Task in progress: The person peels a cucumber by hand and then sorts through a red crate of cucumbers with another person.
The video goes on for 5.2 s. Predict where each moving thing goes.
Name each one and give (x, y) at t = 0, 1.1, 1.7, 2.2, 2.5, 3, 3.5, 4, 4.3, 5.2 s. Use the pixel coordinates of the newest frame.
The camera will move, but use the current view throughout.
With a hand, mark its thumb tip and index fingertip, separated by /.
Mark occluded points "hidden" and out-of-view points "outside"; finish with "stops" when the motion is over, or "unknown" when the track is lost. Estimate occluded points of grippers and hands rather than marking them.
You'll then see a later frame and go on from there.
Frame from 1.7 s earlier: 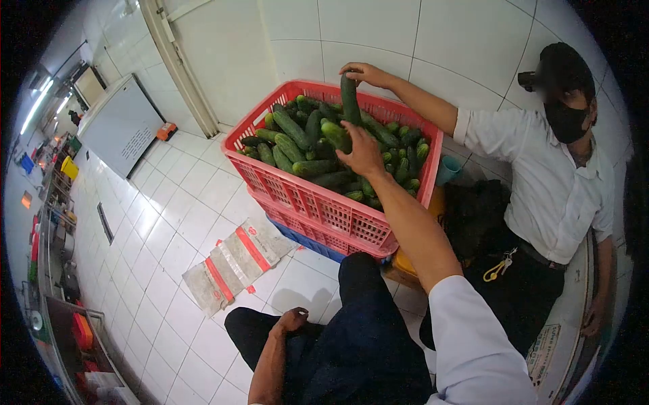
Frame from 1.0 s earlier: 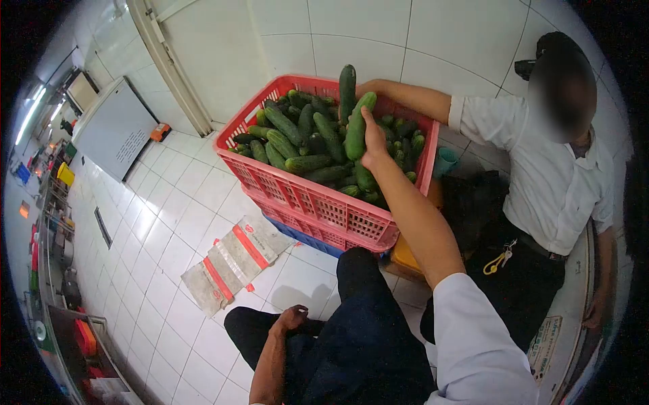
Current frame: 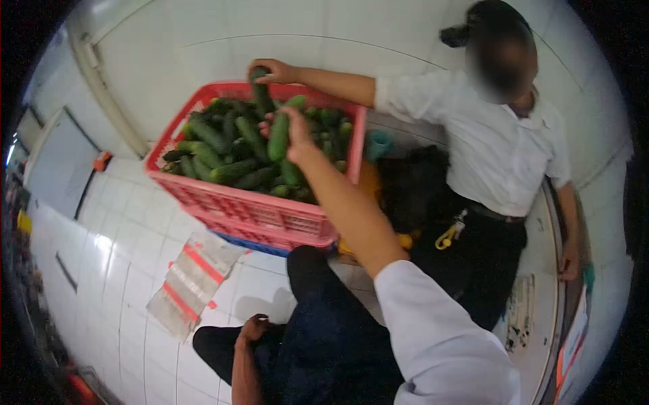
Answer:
light green cucumber: (281, 130) (271, 138) (272, 142) (287, 124) (280, 117) (282, 115) (292, 112) (284, 113) (283, 114) (286, 118)
right hand: (284, 108)/(274, 112) (284, 110)/(272, 124) (278, 117)/(272, 122) (295, 104)/(282, 109) (291, 103)/(276, 115) (298, 100)/(276, 109) (309, 97)/(286, 104) (297, 96)/(278, 102) (293, 99)/(278, 102) (303, 97)/(283, 106)

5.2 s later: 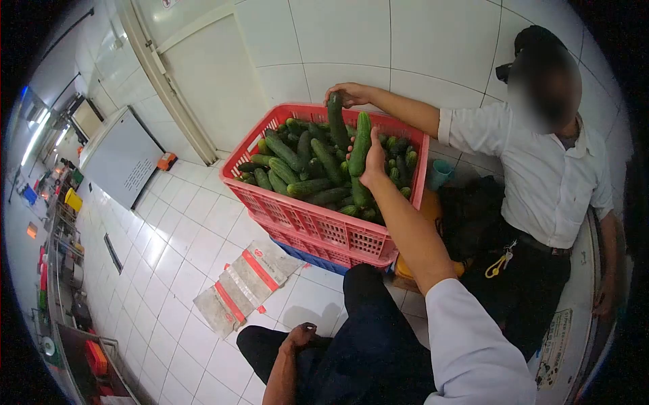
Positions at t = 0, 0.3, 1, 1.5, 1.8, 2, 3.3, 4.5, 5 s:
light green cucumber: (360, 145) (357, 148) (354, 155) (348, 163) (347, 162) (347, 162) (361, 173) stops
left hand: (315, 330)/(316, 328) (314, 331)/(316, 328) (314, 331)/(315, 328) (314, 329)/(315, 328) (311, 335)/(315, 332) (314, 334)/(317, 331) (316, 333)/(316, 330) (325, 324)/(326, 320) (312, 316)/(315, 311)
right hand: (376, 127)/(357, 134) (369, 129)/(349, 131) (365, 135)/(349, 139) (350, 139)/(344, 142) (347, 144)/(344, 143) (347, 146)/(345, 143) (332, 187)/(326, 185) (331, 193)/(325, 190) (330, 204)/(327, 196)

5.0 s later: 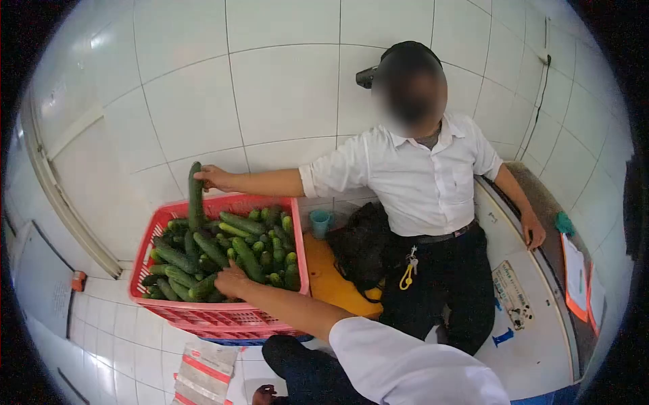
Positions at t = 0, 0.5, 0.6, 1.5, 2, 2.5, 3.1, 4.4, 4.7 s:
dark green cucumber: (217, 295) (217, 295) (217, 295) (217, 295) (217, 295) (217, 295) (200, 287) (183, 288) (188, 284)
right hand: (231, 293)/(226, 287) (236, 289)/(233, 288) (234, 287)/(231, 287) (219, 295)/(215, 291) (228, 285)/(230, 282) (235, 287)/(232, 281) (213, 285)/(206, 269) (190, 291)/(185, 270) (192, 291)/(190, 269)

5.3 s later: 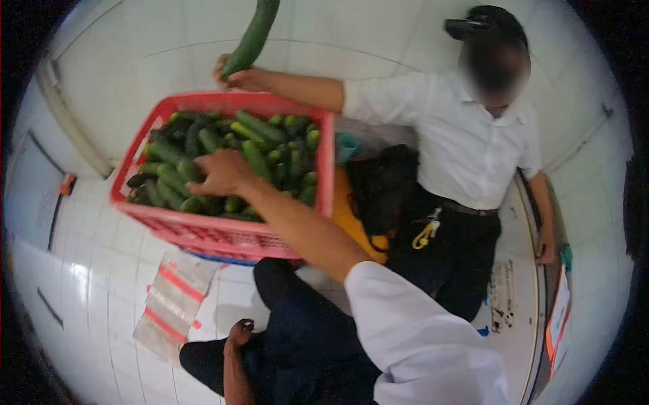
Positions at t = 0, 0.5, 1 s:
dark green cucumber: (192, 174) (194, 192) (136, 217)
right hand: (193, 190)/(202, 171) (196, 208)/(209, 190) (56, 188)/(50, 139)

